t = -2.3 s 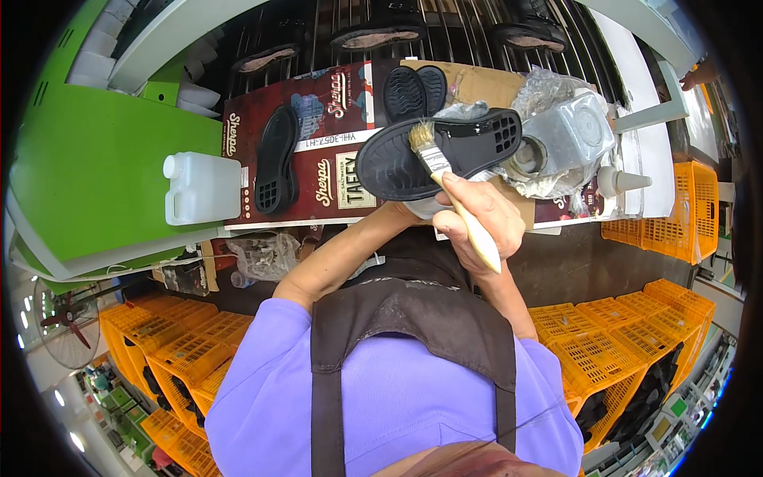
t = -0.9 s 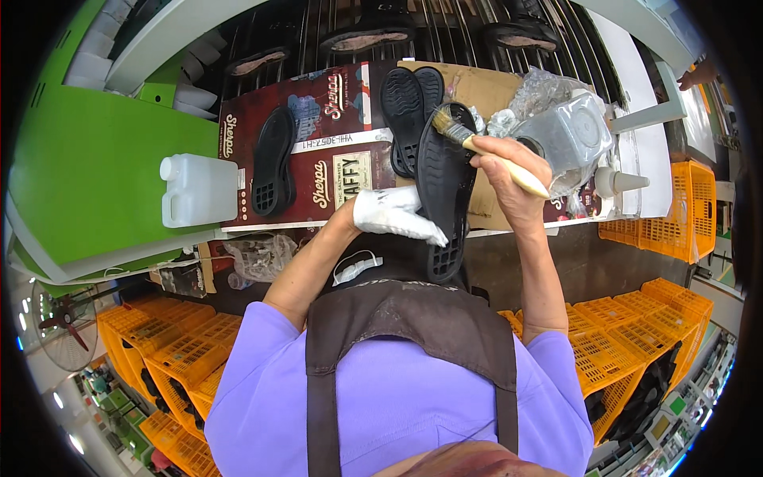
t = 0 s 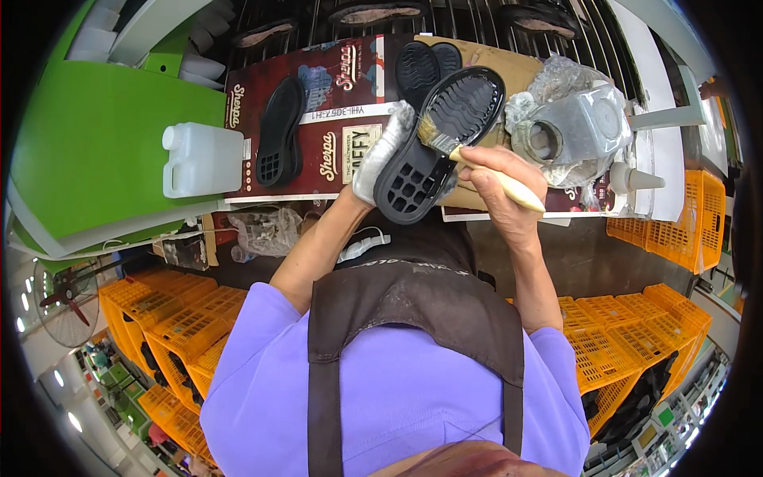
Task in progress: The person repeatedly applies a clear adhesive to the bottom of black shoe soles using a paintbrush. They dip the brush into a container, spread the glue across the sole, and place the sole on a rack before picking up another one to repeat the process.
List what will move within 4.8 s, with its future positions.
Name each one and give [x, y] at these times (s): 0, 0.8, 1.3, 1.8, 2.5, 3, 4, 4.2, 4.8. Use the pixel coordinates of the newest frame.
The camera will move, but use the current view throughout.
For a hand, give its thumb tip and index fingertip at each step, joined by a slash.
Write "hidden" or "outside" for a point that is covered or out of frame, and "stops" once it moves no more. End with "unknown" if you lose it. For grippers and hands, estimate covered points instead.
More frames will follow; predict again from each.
paintbrush with pale wooden handle: [479, 166] [452, 196] [435, 186] [443, 178] [497, 165] [445, 181] [437, 149] [450, 127] [456, 137]
black shoe sole: [438, 145] [435, 149] [434, 178] [427, 193] [377, 131] [398, 144] [436, 178] [438, 185] [412, 158]
left hand: [394, 111]/[451, 120] [412, 111]/[448, 114] [432, 144]/[454, 169] [424, 163]/[445, 175] [432, 149]/[435, 127] [447, 160]/[447, 119] [459, 224]/[474, 204] [439, 236]/[465, 201] [384, 150]/[428, 161]
right hand: [473, 171]/[466, 151] [441, 210]/[437, 186] [441, 207]/[427, 183] [453, 196]/[439, 191] [490, 192]/[499, 149] [419, 195]/[438, 157] [421, 155]/[417, 147] [437, 132]/[432, 130] [444, 138]/[436, 137]

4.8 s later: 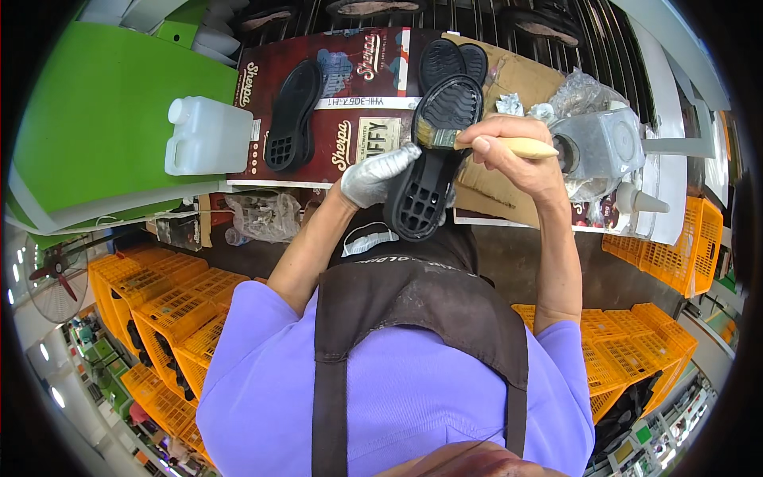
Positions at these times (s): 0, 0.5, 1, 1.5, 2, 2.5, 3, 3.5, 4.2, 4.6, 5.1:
paintbrush with pale wooden handle: [486, 142] [467, 184] [465, 203] [458, 206] [526, 173] [525, 156] [518, 138] [454, 204] [492, 169] [476, 182] [533, 196]
black shoe sole: [434, 157] [420, 136] [452, 179] [440, 206] [430, 167] [434, 166] [439, 153] [431, 147] [428, 126] [419, 118] [444, 125]
left hand: [407, 146]/[448, 162] [392, 125]/[430, 117] [433, 153]/[453, 163] [424, 183]/[449, 185] [411, 122]/[450, 168] [407, 133]/[445, 155] [420, 151]/[441, 163] [388, 122]/[428, 128] [394, 127]/[433, 134] [369, 119]/[422, 127] [397, 112]/[449, 132]
right hand: [475, 141]/[465, 140] [453, 185]/[443, 182] [463, 220]/[449, 209] [468, 235]/[453, 222] [533, 187]/[521, 174] [515, 156]/[512, 143] [510, 131]/[502, 132] [457, 224]/[443, 211] [479, 175]/[478, 161] [465, 186]/[461, 171] [523, 209]/[523, 192]

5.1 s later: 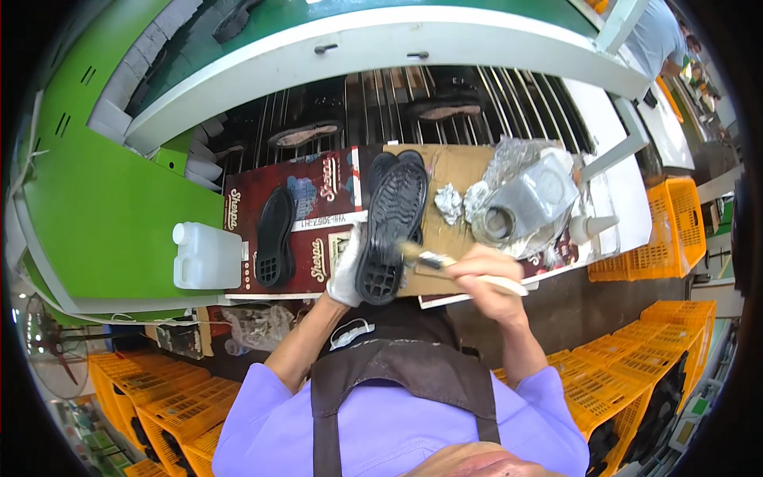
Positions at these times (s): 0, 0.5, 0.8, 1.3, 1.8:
paintbrush with pale wooden handle: [463, 268] [516, 237] [509, 256] [507, 252] [538, 240]
black shoe sole: [391, 230] outside outside outside hidden
black shoe sole: [274, 235] [274, 235] [274, 235] [277, 226] [241, 222]
left hand: [352, 228]/[396, 235] outside [356, 148]/[353, 123] [287, 253]/[257, 244] [243, 230]/[244, 220]
right hand: [457, 281]/[454, 268] [521, 239]/[513, 228] [505, 259]/[501, 249] [500, 255]/[499, 247] [535, 241]/[536, 234]

